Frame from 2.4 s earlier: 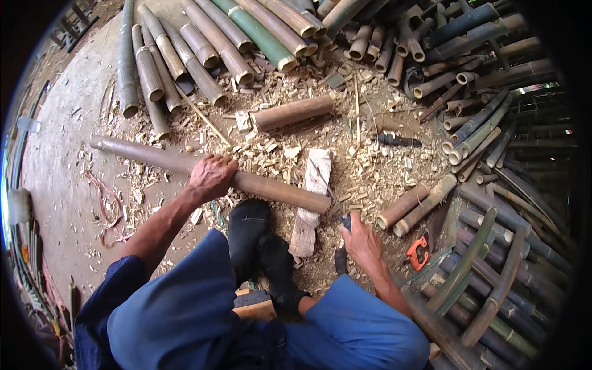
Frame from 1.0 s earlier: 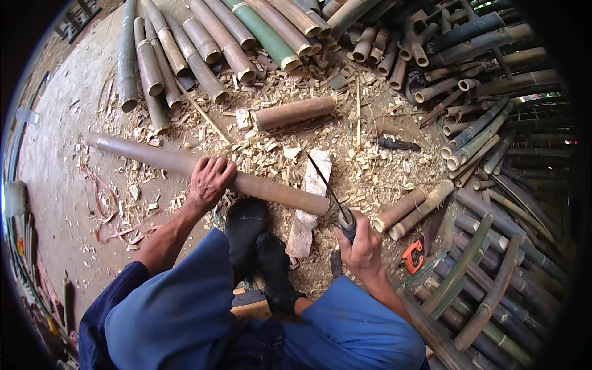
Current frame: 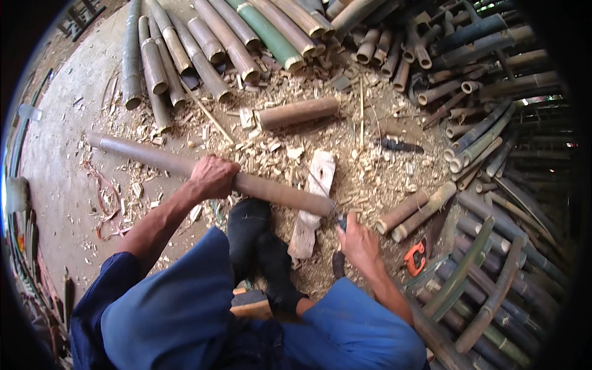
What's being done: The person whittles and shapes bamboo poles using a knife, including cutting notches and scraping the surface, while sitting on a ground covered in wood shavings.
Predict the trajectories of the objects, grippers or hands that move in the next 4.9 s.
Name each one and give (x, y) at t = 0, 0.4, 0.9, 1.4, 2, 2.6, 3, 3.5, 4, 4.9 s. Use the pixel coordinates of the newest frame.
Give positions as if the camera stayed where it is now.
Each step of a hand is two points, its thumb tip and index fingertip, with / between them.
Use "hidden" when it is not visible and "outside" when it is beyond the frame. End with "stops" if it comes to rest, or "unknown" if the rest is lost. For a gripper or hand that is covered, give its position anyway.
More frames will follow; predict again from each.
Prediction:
narrow whittling knife: (330, 201) (333, 205) (332, 191) (333, 187) (331, 199) (334, 184) (334, 189) (338, 193) (330, 197) (340, 202)
left hand: (225, 184)/(225, 179) (223, 184)/(224, 179) (225, 178)/(224, 174) (230, 178)/(229, 175) (226, 187)/(229, 181) (226, 185)/(225, 181) (229, 184)/(230, 178) (224, 193)/(228, 186) (229, 186)/(233, 181) (236, 179)/(236, 174)
right hand: (338, 226)/(348, 221) (345, 225)/(354, 219) (341, 223)/(352, 217) (342, 229)/(353, 219) (340, 228)/(352, 220) (341, 224)/(352, 214) (342, 225)/(355, 218) (337, 225)/(351, 216) (340, 230)/(351, 222) (353, 231)/(364, 221)

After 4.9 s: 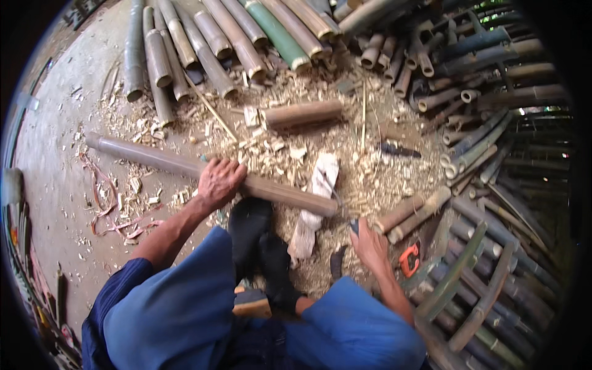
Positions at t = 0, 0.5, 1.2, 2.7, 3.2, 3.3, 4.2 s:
long brown bamboo pole: (213, 173) (200, 162) outside (217, 166) stops
narrow whittling knife: (340, 204) (353, 247) hidden (333, 203) (330, 201) (326, 194) (329, 186)
left hand: (239, 178)/(239, 173) (159, 142)/(151, 153) outside (230, 178)/(233, 173) (235, 176)/(237, 170) (234, 176)/(236, 170) (238, 172)/(239, 167)
right hand: (352, 233)/(362, 224) (349, 267)/(353, 263) (344, 293)/(348, 288) (339, 230)/(351, 224) (338, 226)/(349, 223) (338, 228)/(350, 223) (339, 226)/(352, 217)

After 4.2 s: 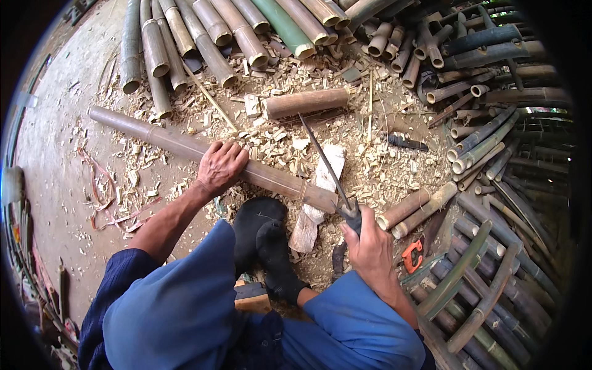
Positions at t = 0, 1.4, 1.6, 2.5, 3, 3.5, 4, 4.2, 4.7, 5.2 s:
narrow whittling knife: (335, 179) (339, 194) (338, 190) (340, 187) (344, 184) (338, 200) (338, 195) (338, 184) (346, 186) (346, 193)
left hand: (240, 162)/(240, 157) (242, 168)/(248, 161) (243, 167)/(248, 160) (240, 174)/(246, 162) (238, 174)/(242, 167) (245, 173)/(247, 165) (249, 170)/(250, 162) (248, 169)/(249, 162) (250, 170)/(251, 163) (231, 175)/(236, 167)

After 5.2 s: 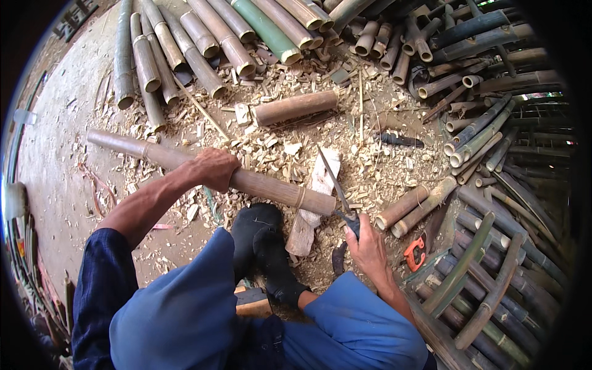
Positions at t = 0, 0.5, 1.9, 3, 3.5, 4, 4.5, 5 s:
long brown bamboo pole: (213, 172) (217, 162) (216, 164) (215, 165) (215, 170) (212, 170) (242, 189) (254, 196)
narrow whittling knife: (339, 192) (334, 195) (338, 181) (338, 198) (342, 200) (349, 196) (396, 204) (385, 169)
left hand: (225, 181)/(229, 173) (230, 170)/(234, 162) (236, 168)/(238, 161) (228, 175)/(231, 170) (231, 174)/(233, 168) (225, 176)/(233, 158) (234, 204)/(232, 184) (255, 212)/(247, 194)
right hand: (347, 227)/(357, 217) (344, 226)/(356, 221) (347, 223)/(360, 216) (344, 224)/(356, 218) (358, 227)/(366, 224) (353, 232)/(364, 222) (377, 225)/(370, 226) (366, 190)/(368, 197)

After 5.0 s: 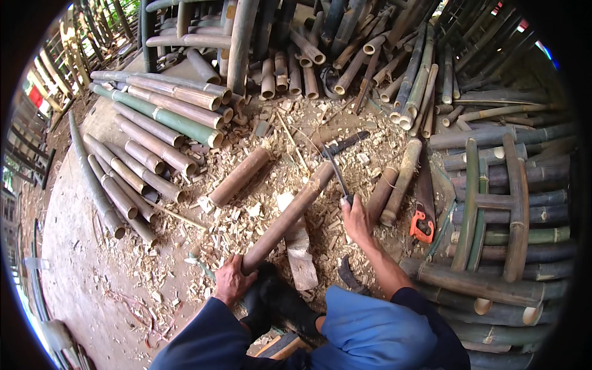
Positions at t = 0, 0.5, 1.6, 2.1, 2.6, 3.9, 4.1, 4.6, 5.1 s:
long brown bamboo pole: (248, 264) (244, 261) (251, 260) (253, 256) (253, 242) hidden hidden hidden hidden
narrow whittling knife: (339, 180) (313, 185) (313, 205) (302, 206) (386, 203) (356, 261) (366, 263) (355, 270) (344, 254)
left hand: (256, 275)/(242, 264) (255, 272)/(242, 262) (256, 270)/(246, 254) (258, 266)/(248, 251) (259, 242)/(252, 227) unknown
right hand: (333, 208)/(341, 212) (322, 217)/(331, 212) (322, 217)/(332, 212) (325, 208)/(332, 205) (369, 229)/(376, 223) (338, 297)/(343, 278) (339, 299)/(345, 271) (333, 293)/(342, 277) (324, 288)/(335, 274)

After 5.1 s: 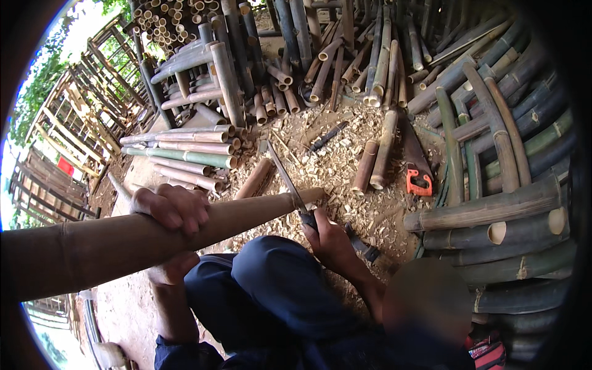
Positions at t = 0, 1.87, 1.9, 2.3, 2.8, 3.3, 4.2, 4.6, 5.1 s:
long brown bamboo pole: (180, 236) (209, 207) (211, 208) (172, 238) (186, 317) (175, 298) stops
narrow whittling knife: (292, 190) (367, 271) (369, 273) (370, 262) (372, 248) (374, 234) stops
pale notched wooden block: (310, 218) (310, 218) (310, 218) (310, 218) (310, 218) (294, 200) (299, 187) stops
short brown bamboo tube: (254, 179) (254, 179) (254, 179) (254, 179) (254, 179) (254, 179) (299, 197) (301, 203) (304, 206)
broad dark machete: (328, 136) (328, 136) (328, 136) (328, 136) (328, 136) (328, 136) (333, 134) (360, 102) (382, 134)
left hand: (199, 272)/(165, 223) (219, 199)/(219, 197) (216, 201)/(216, 199) (165, 230)/(168, 231) (194, 313)/(186, 321) (213, 231)/(205, 221) (303, 204)/(297, 200) (310, 208)/(303, 206) (306, 208)/(302, 203)
right hand: (304, 230)/(314, 222) (367, 288)/(374, 282) (370, 290)/(378, 283) (387, 272)/(399, 262) (352, 244)/(366, 228) (327, 212)/(316, 188) (332, 143)/(332, 143) (365, 122)/(370, 116) (378, 156)/(381, 150)

